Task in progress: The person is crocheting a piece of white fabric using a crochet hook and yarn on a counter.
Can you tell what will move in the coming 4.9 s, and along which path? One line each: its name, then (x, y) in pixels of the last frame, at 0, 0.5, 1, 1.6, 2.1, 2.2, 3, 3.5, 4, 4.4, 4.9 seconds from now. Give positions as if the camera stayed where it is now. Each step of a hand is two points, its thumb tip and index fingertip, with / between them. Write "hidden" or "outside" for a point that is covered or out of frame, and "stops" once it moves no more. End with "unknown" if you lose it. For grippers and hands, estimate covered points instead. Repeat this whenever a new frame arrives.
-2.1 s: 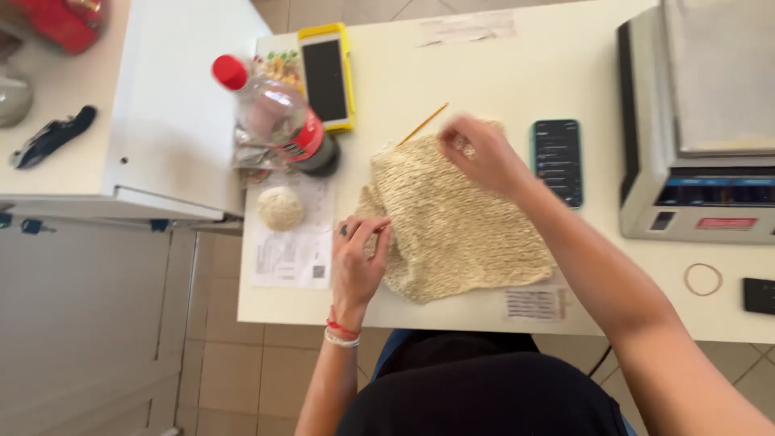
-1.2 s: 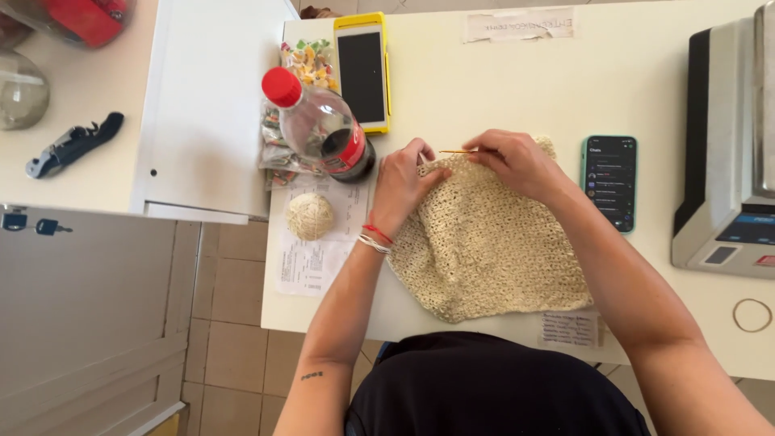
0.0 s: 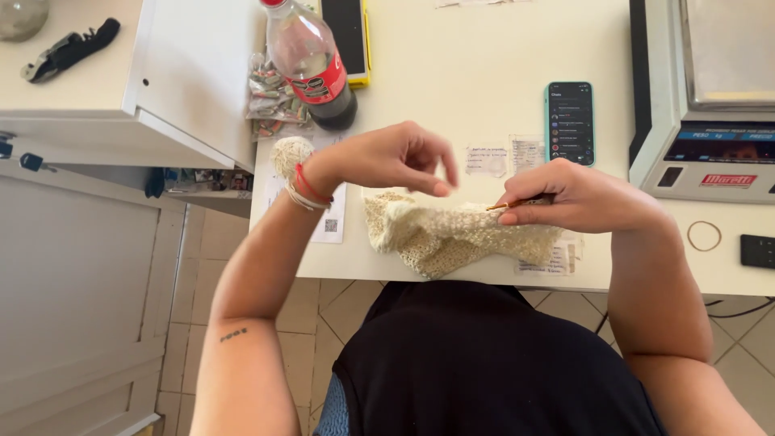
cream crocheted fabric: (454, 235) (466, 240) (452, 240) (462, 237) (462, 237) (461, 236) (487, 238) (489, 235) (495, 226) (504, 229) (507, 227)
yellow crochet hook: (528, 201) (534, 208) (545, 227) (555, 204) (551, 200) (551, 198) (534, 199) (525, 192) (537, 169) (575, 187) (573, 174)
left hand: (448, 193)/(451, 192) (474, 231)/(422, 201) (428, 201)/(421, 210) (431, 58)/(426, 54) (438, 50)/(438, 33) (437, 92)/(439, 70) (485, 217)/(475, 216) (511, 198)/(507, 185) (488, 179)/(495, 179) (519, 191)/(525, 193) (507, 200)/(513, 194)
right hand: (502, 224)/(509, 231) (509, 228)/(508, 233) (523, 250)/(520, 255) (535, 226)/(576, 222) (528, 220)/(566, 224) (525, 218)/(568, 218) (522, 204)/(514, 211) (516, 201)/(509, 194) (549, 196)/(554, 165) (560, 192)/(518, 172) (570, 175)/(561, 173)

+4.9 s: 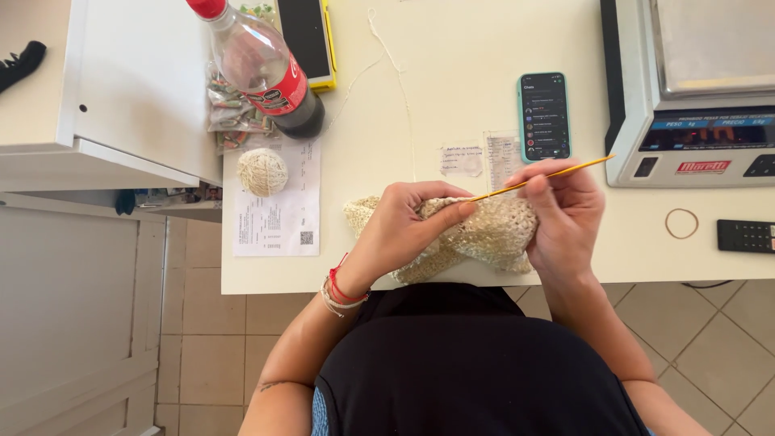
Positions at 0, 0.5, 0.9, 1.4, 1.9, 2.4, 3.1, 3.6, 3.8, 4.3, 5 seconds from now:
cream crocheted fabric: (475, 236) (472, 235) (477, 242) (464, 236) (474, 243) (472, 246) (467, 235) (470, 235) (473, 235) (456, 237) (470, 240)
yellow crochet hook: (539, 178) (542, 217) (561, 199) (530, 232) (558, 184) (556, 171) (555, 203) (531, 202) (565, 180) (490, 231) (557, 171)
left hand: (473, 208)/(479, 201) (467, 211)/(467, 204) (477, 226)/(481, 215) (457, 204)/(454, 197) (482, 234)/(486, 235) (473, 231)/(488, 228) (459, 207)/(457, 201) (467, 213)/(466, 209) (469, 214)/(471, 208) (462, 204)/(460, 191) (463, 214)/(471, 225)
right hand: (537, 178)/(529, 173) (516, 206)/(534, 214) (544, 202)/(558, 198) (502, 219)/(518, 229) (560, 185)/(566, 177) (561, 164)/(560, 158) (540, 198)/(558, 198) (523, 191)/(533, 206) (571, 174)/(576, 172) (475, 217)/(479, 233) (567, 166)/(563, 165)

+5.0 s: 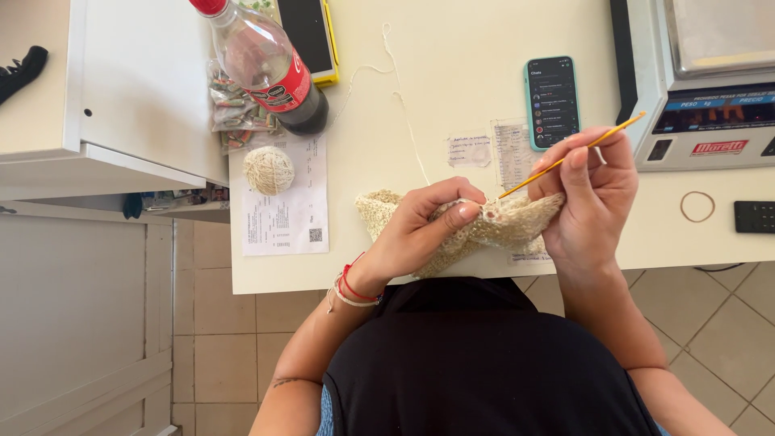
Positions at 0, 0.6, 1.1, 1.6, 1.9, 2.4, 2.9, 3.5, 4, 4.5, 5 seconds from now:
cream crocheted fabric: (482, 230) (470, 223) (466, 225) (466, 226) (459, 228) (474, 227) (468, 231) (482, 237) (471, 226) (459, 227) (468, 222)
yellow crochet hook: (569, 156) (551, 160) (536, 190) (550, 186) (513, 217) (545, 170) (504, 204) (556, 161) (538, 165) (497, 211) (537, 169)
left hand: (474, 204)/(482, 216) (461, 204)/(463, 179) (452, 192)/(456, 189) (455, 194)/(455, 190) (456, 192)/(455, 190) (466, 200)/(466, 195) (473, 194)/(470, 186) (481, 226)/(490, 229) (471, 203)/(463, 196) (465, 190)/(454, 185) (461, 187)/(460, 182)
right hand: (579, 151)/(575, 150) (555, 148)/(560, 151) (517, 183)/(534, 185) (546, 184)/(563, 181) (490, 207)/(501, 213) (548, 161)/(566, 161) (490, 205)/(501, 221) (568, 148)/(570, 141) (549, 150)/(561, 152) (478, 206)/(498, 216) (549, 160)/(565, 162)

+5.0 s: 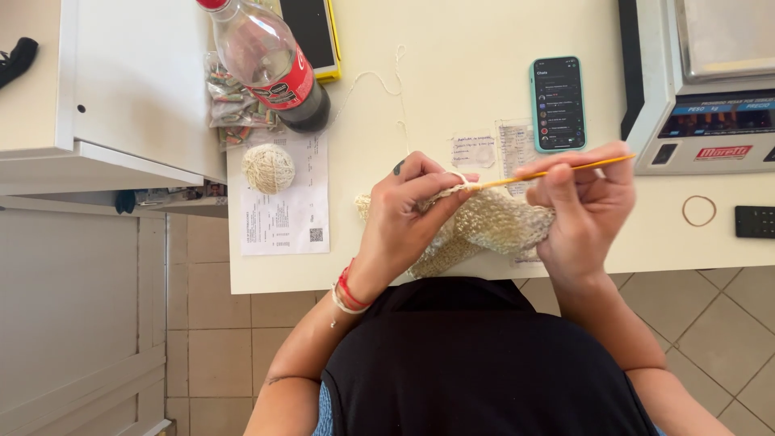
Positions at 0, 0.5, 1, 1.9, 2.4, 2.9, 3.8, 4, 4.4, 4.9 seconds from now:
cream crocheted fabric: (476, 225) (469, 233) (488, 240) (486, 231) (467, 220) (459, 221) (460, 213) (454, 219) (464, 216) (463, 216)
yellow crochet hook: (549, 172) (510, 204) (560, 168) (527, 166) (494, 145) (496, 131) (522, 137) (511, 177) (532, 156) (524, 164)
left hand: (469, 189)/(469, 184) (475, 192)/(476, 183) (486, 236)/(491, 241) (487, 208)/(485, 203) (438, 162)/(439, 167) (439, 150)/(445, 156) (446, 176)/(450, 172) (448, 173)/(450, 171) (455, 180)/(460, 174) (453, 175)/(447, 168)
right hand: (561, 164)/(576, 165) (494, 202)/(515, 209) (580, 155)/(576, 152) (546, 155)/(553, 161) (509, 209)/(513, 199) (463, 153)/(425, 128) (486, 138)/(507, 138) (455, 162)/(477, 168) (503, 153)/(514, 154) (492, 157)/(529, 163)

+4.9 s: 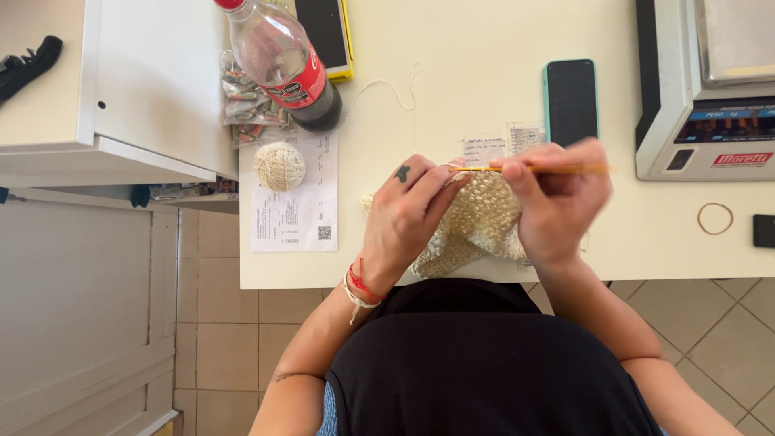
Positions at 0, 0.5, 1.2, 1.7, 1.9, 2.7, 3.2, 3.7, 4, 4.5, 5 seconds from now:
cream crocheted fabric: (470, 220) (479, 224) (477, 227) (468, 225) (459, 230) (459, 228) (476, 226) (476, 230) (463, 225) (452, 228) (458, 227)
yellow crochet hook: (533, 170) (542, 166) (542, 143) (554, 180) (503, 218) (514, 216) (552, 149) (537, 139) (536, 154) (515, 219) (533, 211)
left hand: (461, 179)/(455, 172) (477, 198)/(484, 188) (472, 200)/(483, 199) (454, 187)/(458, 187) (455, 188)/(452, 183) (457, 176)/(448, 171) (473, 204)/(481, 199) (466, 202)/(481, 204) (447, 199)/(449, 191) (444, 188)/(443, 185) (449, 190)/(449, 186)
right hand: (501, 162)/(538, 169) (527, 163)/(545, 161) (547, 133)/(547, 132) (528, 175)/(553, 175) (475, 201)/(492, 206) (485, 202)/(505, 213) (550, 148)/(560, 140) (543, 129)/(542, 128) (526, 144)/(541, 145) (492, 208)/(515, 210) (510, 202)/(537, 205)

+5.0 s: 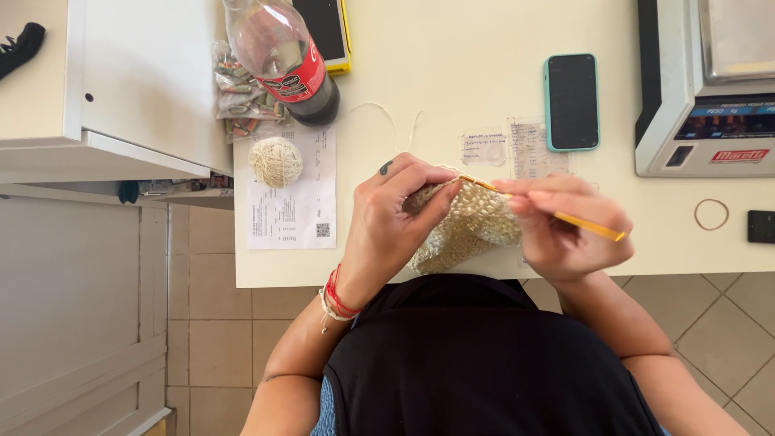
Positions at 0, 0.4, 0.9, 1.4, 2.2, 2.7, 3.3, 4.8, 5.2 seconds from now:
cream crocheted fabric: (464, 224) (469, 225) (473, 220) (474, 223) (483, 228) (463, 224) (453, 228) (475, 224) (484, 232)
yellow crochet hook: (541, 207) (511, 189) (544, 160) (532, 178) (538, 142) (541, 168) (504, 220) (541, 154) (552, 143)
left hand: (454, 186)/(454, 182) (471, 193)/(470, 185) (462, 178)/(459, 172) (469, 187)/(476, 181) (477, 206)/(484, 201) (451, 190)/(449, 182) (450, 183)/(443, 179) (468, 198)/(475, 199) (474, 213)/(485, 223)
right hand: (517, 199)/(545, 202) (495, 193)/(519, 196) (533, 151)/(556, 158) (518, 178)/(536, 171) (543, 130)/(544, 128) (517, 162)/(540, 162) (475, 202)/(495, 209) (543, 149)/(547, 148) (562, 131)/(561, 128)

